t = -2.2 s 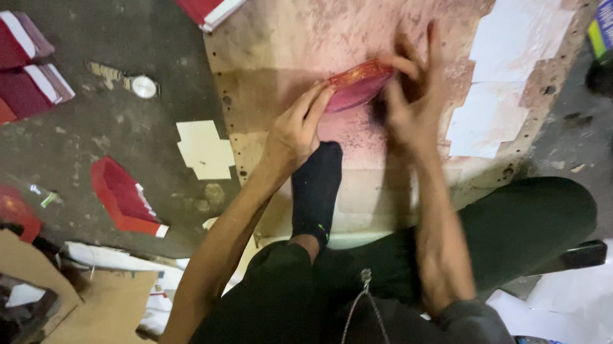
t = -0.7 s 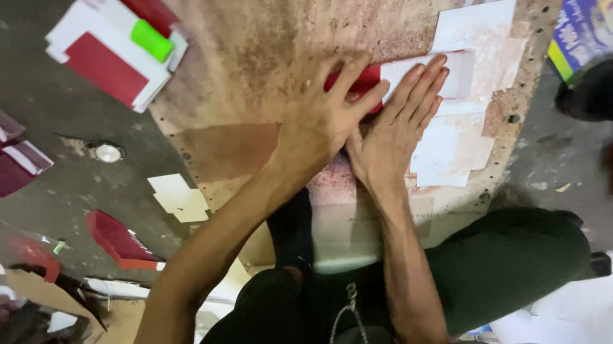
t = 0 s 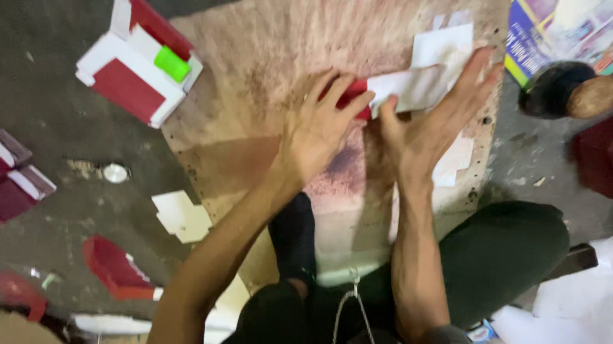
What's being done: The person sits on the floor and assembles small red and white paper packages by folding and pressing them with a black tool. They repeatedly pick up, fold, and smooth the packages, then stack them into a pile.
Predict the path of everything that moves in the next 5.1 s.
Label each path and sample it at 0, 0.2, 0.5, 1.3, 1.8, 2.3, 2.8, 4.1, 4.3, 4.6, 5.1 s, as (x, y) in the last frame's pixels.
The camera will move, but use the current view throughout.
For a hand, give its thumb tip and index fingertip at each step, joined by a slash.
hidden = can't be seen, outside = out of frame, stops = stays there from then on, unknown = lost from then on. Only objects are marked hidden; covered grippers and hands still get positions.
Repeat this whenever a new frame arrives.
black pressing tool with wooden knob: (567, 92) (567, 92) (591, 85) (515, 73) (399, 87) (451, 80) outside (459, 71) (467, 75) (452, 107) (430, 84)
red and white folded paper packages: (388, 93) (398, 85) (401, 80) (392, 89) (386, 57) (381, 82) (392, 78) (389, 81) (389, 80) (393, 72) (384, 73)
left hand: (357, 113)/(374, 82) (367, 108)/(383, 72) (359, 109)/(373, 82) (368, 113)/(361, 51) (374, 96)/(359, 30) (365, 107)/(349, 60) (375, 105)/(359, 53) (361, 100)/(347, 38) (364, 103)/(351, 40) (369, 98)/(353, 38) (354, 83)/(373, 54)
right hand: (391, 96)/(477, 51) (397, 96)/(490, 53) outside (491, 51)/(527, 25) (384, 94)/(417, 57) (448, 86)/(485, 54) outside (443, 73)/(482, 43) (456, 73)/(485, 41) (425, 105)/(458, 61) (414, 81)/(458, 47)

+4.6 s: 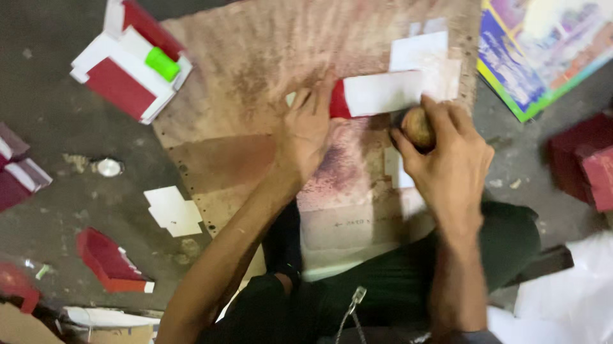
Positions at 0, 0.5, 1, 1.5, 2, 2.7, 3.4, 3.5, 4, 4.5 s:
black pressing tool with wooden knob: (415, 127) (394, 105) (399, 101) (369, 84) (476, 78) (537, 67) stops
red and white folded paper packages: (362, 96) (356, 96) (352, 97) (343, 102) (369, 84) (375, 97) (381, 97) (379, 103) (426, 125) (523, 129)
red and white folded paper packages: hidden hidden hidden hidden hidden hidden hidden hidden (360, 112) (372, 94)
left hand: (342, 119)/(322, 66) (330, 104)/(343, 79) (325, 121)/(367, 99) (348, 121)/(326, 60) (348, 110)/(342, 79) (336, 107)/(343, 83) (335, 104)/(343, 88) (336, 102)/(344, 85) (311, 125)/(305, 54) (350, 102)/(346, 77)
right hand: (390, 125)/(415, 87) (381, 103)/(415, 73) (397, 110)/(438, 88) (363, 100)/(386, 73) (466, 76)/(481, 60) (396, 118)/(443, 81) (381, 121)/(424, 82) (368, 129)/(418, 82) (431, 135)/(434, 137) (532, 141)/(538, 153)

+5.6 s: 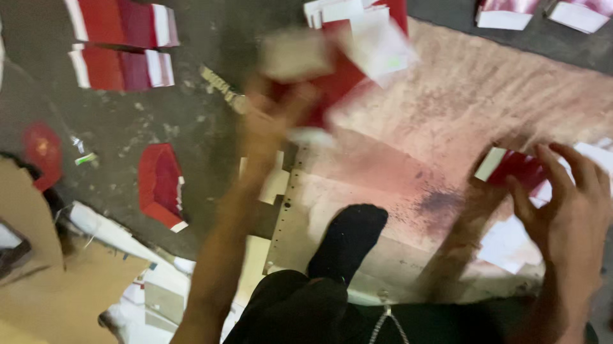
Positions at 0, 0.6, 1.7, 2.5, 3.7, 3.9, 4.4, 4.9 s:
red and white folded paper packages: (321, 76) (227, 24) (201, 23) stops
red and white folded paper packages: (517, 170) (493, 154) (513, 149) (517, 134) outside outside stops
small bright green object: (358, 31) (358, 31) (358, 31) (358, 31) (355, 54) (354, 38) (344, 27) (335, 15)
bundle of white and red flat box blanks: (369, 24) (369, 24) (369, 24) (369, 24) (369, 24) (306, 24) (286, 36) (374, 156)
left hand: (310, 92)/(295, 80) (204, 16)/(179, 9) (476, 160)/(556, 109) (483, 142)/(515, 121) outside (309, 41)/(262, 21) (274, 59)/(257, 43) (371, 166)/(357, 132)
right hand: (515, 176)/(537, 142) (497, 153)/(511, 135) (500, 167)/(527, 141) (525, 151)/(544, 135) (337, 52)/(358, 6) (346, 41)/outside (345, 27)/outside (392, 170)/(404, 147)

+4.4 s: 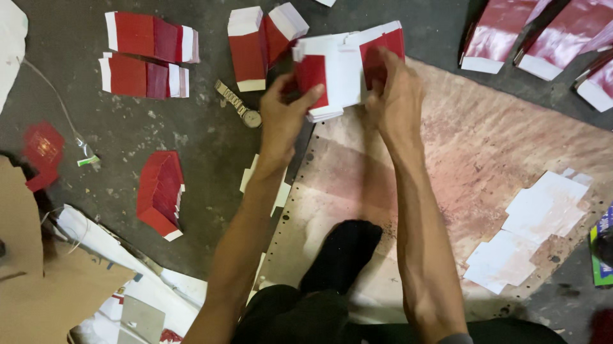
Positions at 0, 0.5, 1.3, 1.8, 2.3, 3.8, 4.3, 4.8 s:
small bright green object: (378, 74) (373, 63) stops
bundle of white and red flat box blanks: (333, 73) (388, 184) (428, 224) (429, 223) (432, 214) (424, 240) (449, 243) (467, 240)
left hand: (318, 88)/(303, 73) (386, 192)/(374, 161) (415, 231)/(432, 215) (407, 232)/(423, 217) (416, 222)/(417, 208) (406, 237)/(400, 226) (431, 246)/(429, 228) (447, 243)/(451, 229)
right hand: (380, 76)/(381, 44) (400, 199)/(412, 181) (414, 226)/(459, 218) (411, 229)/(433, 220) (413, 233)/(423, 223) (433, 242)/(435, 243) (451, 252)/(461, 256) (458, 246)/(489, 257)

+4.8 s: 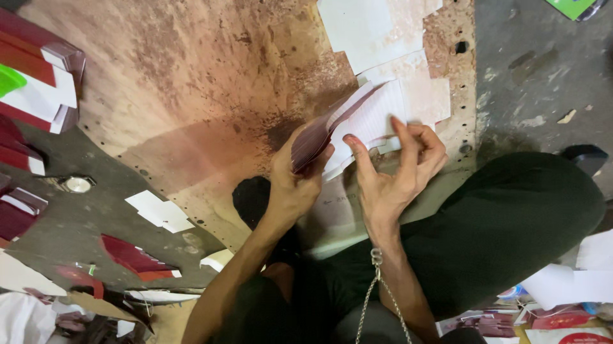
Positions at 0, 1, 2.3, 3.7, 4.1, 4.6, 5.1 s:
black pressing tool with wooden knob: hidden hidden hidden outside outside (387, 135) (353, 155)
bundle of white and red flat box blanks: (350, 124) (345, 123) (354, 110) (349, 142) (339, 147) (343, 121) (339, 118)
left hand: (332, 148)/(326, 123) (318, 174)/(335, 151) (319, 165)/(336, 142) (319, 187)/(334, 153) (334, 179)/(330, 155) (338, 159)/(312, 107) (326, 158)/(291, 108)
right hand: (347, 139)/(394, 121) (351, 135)/(394, 106) (361, 126)/(402, 90) outside outside (402, 126)/(436, 87) (343, 149)/(360, 117)

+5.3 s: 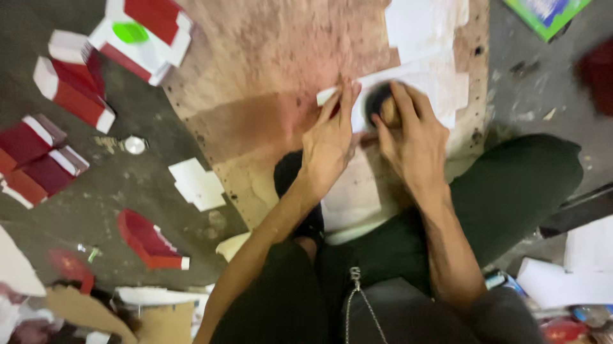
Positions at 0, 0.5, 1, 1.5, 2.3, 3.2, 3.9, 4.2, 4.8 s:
black pressing tool with wooden knob: (385, 106) (411, 100) (446, 106) (380, 153) (401, 115) (433, 120) (399, 126) (504, 89) (529, 67)
bundle of white and red flat box blanks: (369, 97) (369, 116) (378, 120) (380, 116) (370, 106) (377, 125) (392, 103) (386, 120) (376, 124)
left hand: (362, 144)/(350, 91) (354, 151)/(373, 118) (343, 154)/(377, 134) (357, 149)/(351, 97) (352, 147)/(360, 105) (351, 152)/(384, 132) (367, 151)/(359, 98) (370, 154)/(364, 123) (342, 139)/(352, 116)
right hand: (383, 129)/(403, 98) (399, 123)/(420, 95) (430, 136)/(444, 110) (372, 143)/(393, 116) (399, 140)/(419, 116) (411, 124)/(443, 102) (385, 135)/(415, 113) (489, 105)/(502, 109) (388, 153)/(415, 96)

